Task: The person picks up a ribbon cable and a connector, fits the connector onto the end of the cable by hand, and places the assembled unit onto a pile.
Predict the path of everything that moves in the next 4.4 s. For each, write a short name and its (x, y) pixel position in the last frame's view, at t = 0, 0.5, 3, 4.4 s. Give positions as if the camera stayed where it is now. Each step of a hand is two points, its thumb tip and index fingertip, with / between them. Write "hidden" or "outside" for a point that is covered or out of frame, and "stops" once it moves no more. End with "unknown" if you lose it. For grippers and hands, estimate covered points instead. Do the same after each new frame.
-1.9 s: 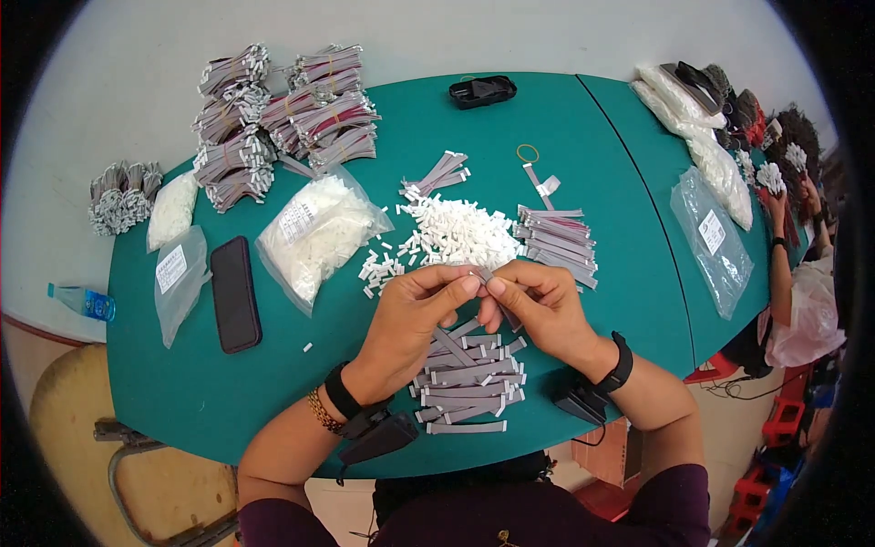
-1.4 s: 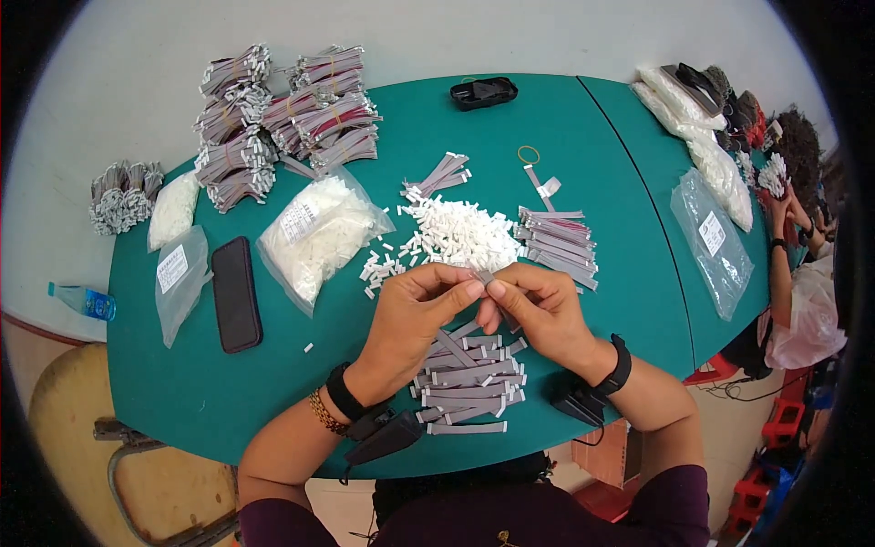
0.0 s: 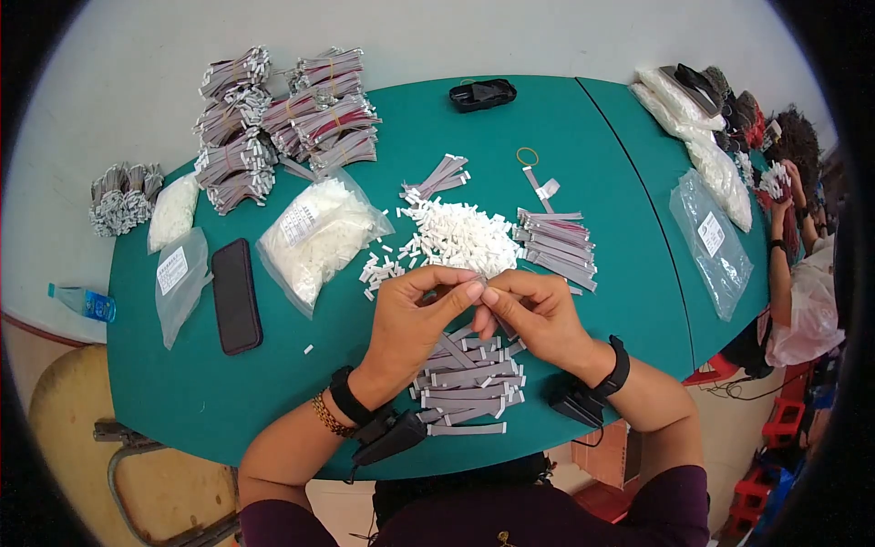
grey ribbon cable: (498, 308) (494, 312) (480, 282) (487, 282)
small white connector: hidden hidden (450, 268) (472, 286)
left hand: (476, 292)/(478, 285) (471, 289)/(473, 286) (445, 270)/(445, 273) (465, 291)/(469, 279)
right hand: (491, 294)/(478, 311) (483, 300)/(472, 311) (493, 283)/(481, 293) unknown

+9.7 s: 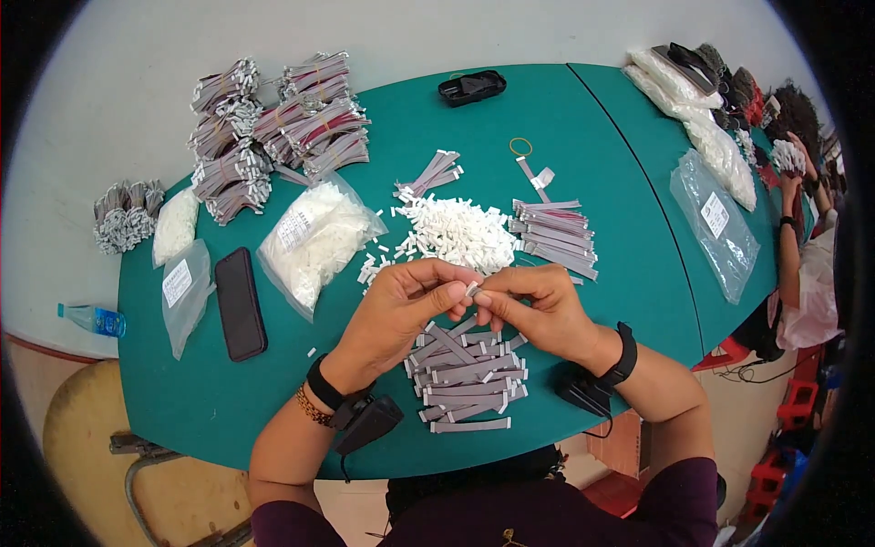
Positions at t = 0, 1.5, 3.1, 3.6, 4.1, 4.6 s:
left hand: (462, 290)/(475, 282) (460, 288)/(477, 280) (469, 298)/(475, 284) (465, 297)/(472, 283) (457, 273)/(470, 283) (467, 290)/(456, 306)

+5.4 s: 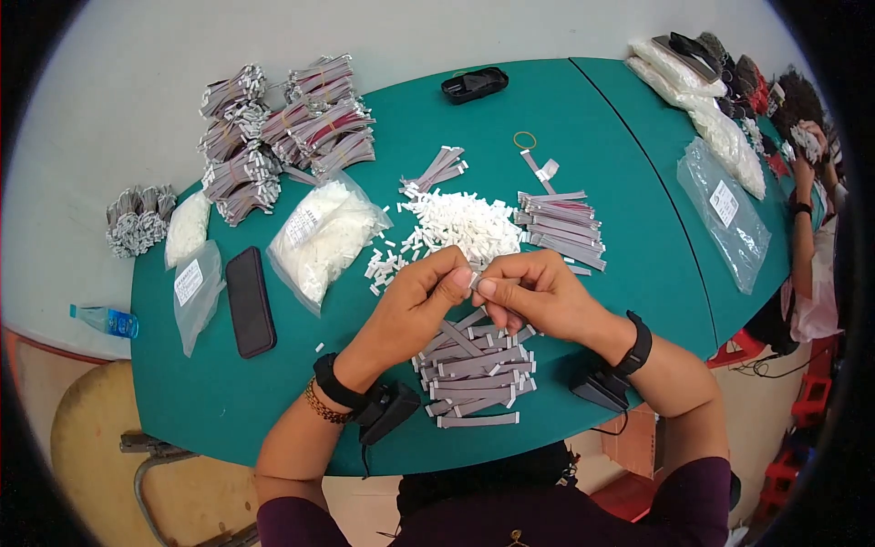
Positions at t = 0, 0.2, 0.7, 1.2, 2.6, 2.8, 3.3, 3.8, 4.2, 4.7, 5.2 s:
grey ribbon cable: (576, 271) (576, 271) (576, 271) (576, 271) (576, 271) (576, 271) (576, 271) (576, 271) (576, 271) (559, 270) (543, 269)
pile of grey ribbon cables with white connectors: (476, 369) (476, 369) (476, 369) (476, 369) (454, 367) (455, 362) (458, 368) (470, 368) (471, 365) (481, 362) (481, 362)
left hand: (470, 273)/(462, 295) (471, 273)/(467, 296) (475, 283)/(464, 304) (443, 247)/(438, 271) (456, 256)/(457, 248) (459, 259)/(459, 251) (464, 286)/(465, 276) (458, 336)/(459, 321) (470, 355)/(459, 326) (464, 338)/(462, 321) (474, 327)/(484, 303)
right hand: (485, 286)/(480, 307) (483, 289)/(482, 310) (481, 292)/(483, 314) (478, 290)/(481, 309) (494, 396)/(453, 333) (497, 382)/(457, 334) (493, 375)/(466, 327) (503, 353)/(478, 325) (499, 359)/(472, 325) (542, 289)/(532, 267) (557, 273)/(560, 261)

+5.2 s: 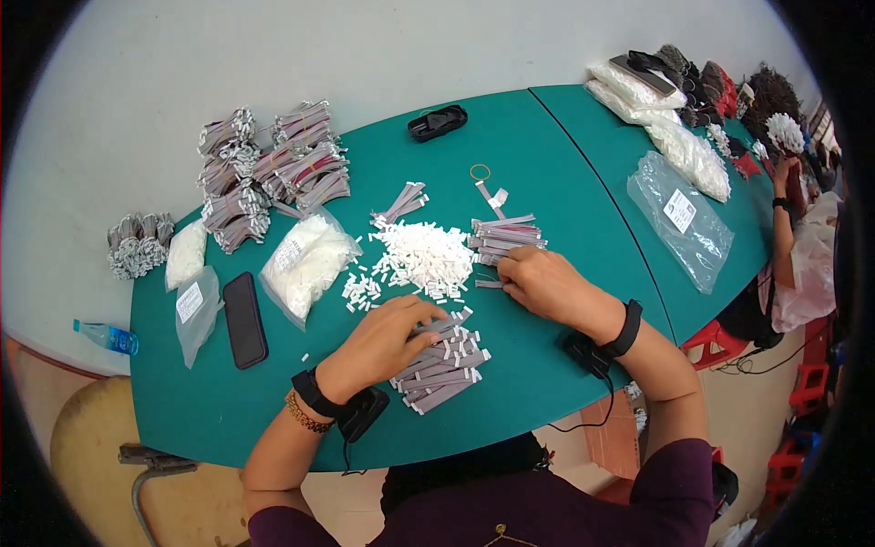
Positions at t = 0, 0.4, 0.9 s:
grey ribbon cable: (492, 284) (491, 285) (431, 261)
left hand: (434, 337)/(442, 316) (440, 344)/(448, 327) (424, 280)/(423, 269)
right hand: (510, 288)/(511, 278) (510, 283)/(512, 277) (445, 267)/(446, 271)

